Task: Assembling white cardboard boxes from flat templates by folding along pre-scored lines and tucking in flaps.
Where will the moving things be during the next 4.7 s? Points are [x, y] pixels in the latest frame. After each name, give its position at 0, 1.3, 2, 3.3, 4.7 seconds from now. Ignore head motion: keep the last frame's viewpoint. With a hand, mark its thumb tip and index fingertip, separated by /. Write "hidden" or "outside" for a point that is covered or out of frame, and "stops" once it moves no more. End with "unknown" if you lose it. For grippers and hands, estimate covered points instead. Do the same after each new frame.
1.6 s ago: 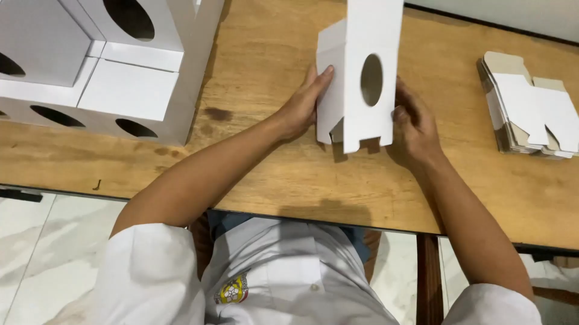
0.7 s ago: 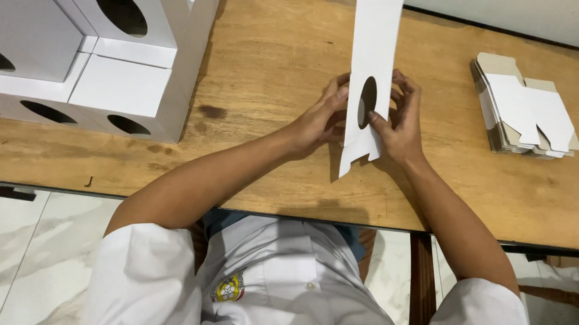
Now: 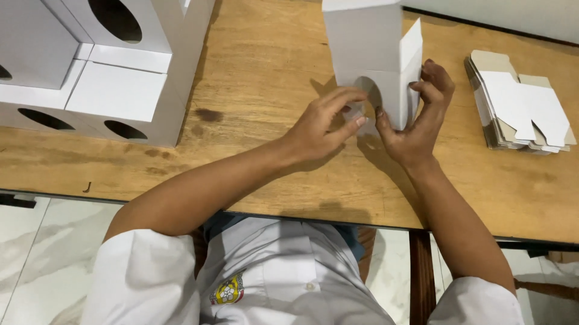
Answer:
left hand: [364, 120]/[367, 97] [355, 118]/[363, 115] [355, 121]/[355, 68] [315, 98]/[356, 59] [362, 121]/[362, 57]
right hand: [383, 107]/[412, 86] [363, 120]/[410, 80] [409, 98]/[426, 60] [366, 135]/[393, 72] [373, 103]/[360, 101]

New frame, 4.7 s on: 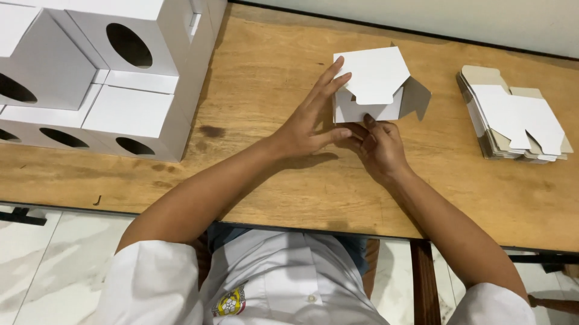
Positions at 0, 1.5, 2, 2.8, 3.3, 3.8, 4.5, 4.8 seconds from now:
white cardboard box with oval window: [371, 86] [341, 116] [337, 117] [366, 80] [383, 76] [377, 92] [410, 65] [412, 64]
left hand: [353, 133]/[350, 75] [364, 161]/[364, 89] [350, 126]/[359, 94] [346, 61]/[373, 34] [354, 74]/[376, 58] [377, 99]/[389, 78] [394, 65]/[372, 0] [391, 70]/[383, 30]
right hand: [366, 117]/[353, 115] [430, 109]/[394, 85] [376, 159]/[371, 103] [458, 69]/[411, 88] [393, 99]/[409, 72] [396, 99]/[402, 76] [434, 82]/[421, 81] [413, 92]/[417, 81]

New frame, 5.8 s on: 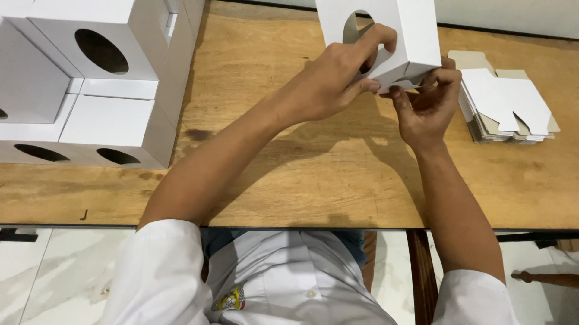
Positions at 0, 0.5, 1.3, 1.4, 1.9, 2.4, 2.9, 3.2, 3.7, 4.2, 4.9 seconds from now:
white cardboard box with oval window: [385, 41] [386, 41] [392, 52] [388, 62] [385, 55] [356, 93] [355, 96] [342, 96] [343, 95] [346, 95] [344, 100]
left hand: [376, 87]/[391, 53] [371, 96]/[390, 59] [380, 113]/[366, 90] [392, 97]/[364, 82] [380, 91]/[362, 80] [334, 33]/[336, 56] [349, 52]/[360, 48] [332, 94]/[339, 76] [334, 105]/[339, 75] [333, 112]/[344, 61] [338, 106]/[345, 69]
right hand: [396, 86]/[427, 86] [389, 87]/[438, 78] [412, 79]/[420, 71] [408, 83]/[411, 76] [397, 83]/[401, 85] [417, 116]/[395, 80] [384, 115]/[385, 80] [361, 118]/[391, 96] [362, 96]/[361, 88] [367, 88]/[371, 86] [357, 104]/[363, 103]

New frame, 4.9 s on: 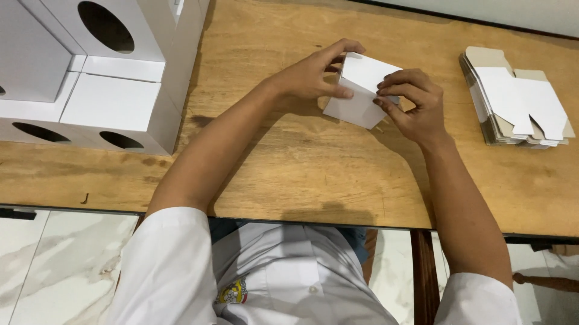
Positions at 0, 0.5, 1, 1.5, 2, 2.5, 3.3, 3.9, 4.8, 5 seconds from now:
white cardboard box with oval window: [360, 90] [361, 89] [363, 97] [364, 86] [364, 83] [312, 76] [65, 48] [40, 47] [82, 70] [82, 70]
white cardboard box with oval window: [519, 97] [519, 97] [519, 97] [519, 97] [519, 97] [519, 97] [519, 97] [519, 97] [519, 97] [515, 86]
left hand: [355, 97]/[364, 58] [354, 79]/[362, 59] [356, 82]/[366, 46] [364, 88]/[368, 81] [365, 85]/[367, 76] [307, 67]/[298, 65] [1, 53]/outside [3, 48]/outside [434, 156]/[462, 122] [454, 160]/[483, 126]
right hand: [373, 96]/[380, 95] [375, 97]/[378, 96] [377, 109]/[381, 83] [374, 91]/[379, 80] [381, 95]/[383, 72] [343, 101]/[345, 55] [104, 71]/[85, 13] [84, 78]/[69, 7] [445, 132]/[448, 104] [496, 117]/[525, 91]

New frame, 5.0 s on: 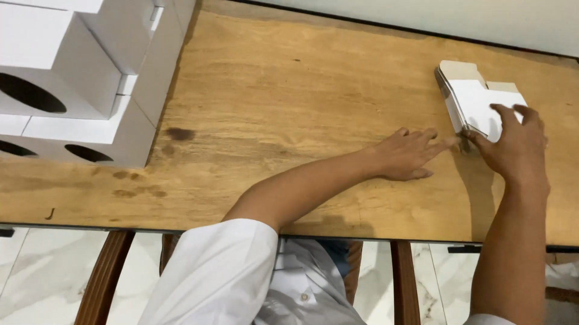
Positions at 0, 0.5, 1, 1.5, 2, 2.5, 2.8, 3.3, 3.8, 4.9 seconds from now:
white cardboard box with oval window: [482, 102] [472, 89] [322, 95] [283, 138] [285, 139] [296, 133] [365, 94] [289, 108] [290, 118] [285, 128]
left hand: [431, 174]/[456, 140] [442, 147]/[434, 113] [330, 79]/[291, 41] [301, 107]/[301, 77] [291, 93]/[287, 83] [253, 70]/[284, 79] [281, 143]/[293, 55] [304, 146]/[280, 87] [314, 162]/[297, 104] [291, 118]/[302, 103]
right hand: [467, 131]/[493, 106] [502, 113]/[488, 120] [390, 110]/[390, 85] [323, 146]/[307, 110] [326, 139]/[311, 112] [327, 142]/[351, 80] [355, 120]/[453, 85] [334, 160]/[387, 87] [371, 169]/[385, 125] [337, 129]/[340, 91]

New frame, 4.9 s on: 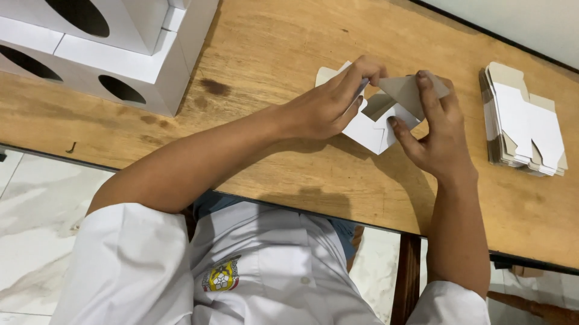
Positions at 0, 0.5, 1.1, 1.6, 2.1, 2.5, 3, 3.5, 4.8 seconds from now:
white cardboard box with oval window: [380, 107] [379, 106] [393, 74] [386, 52] [387, 56] [392, 64] [384, 68] [382, 93] [350, 108]
left hand: [359, 96]/[380, 82] [376, 112]/[398, 66] [385, 86]/[358, 41] [374, 88]/[371, 72] [378, 109]/[370, 93] [367, 141]/[358, 110] [365, 120]/[366, 101] [362, 88]/[371, 98] [345, 89]/[357, 89]
right hand: [396, 117]/[422, 77] [405, 99]/[488, 71] [438, 87]/[456, 67] [416, 112]/[416, 80] [394, 100]/[424, 89] [382, 100]/[414, 78] [397, 113]/[416, 81] [455, 104]/[468, 69] [368, 140]/[374, 106]

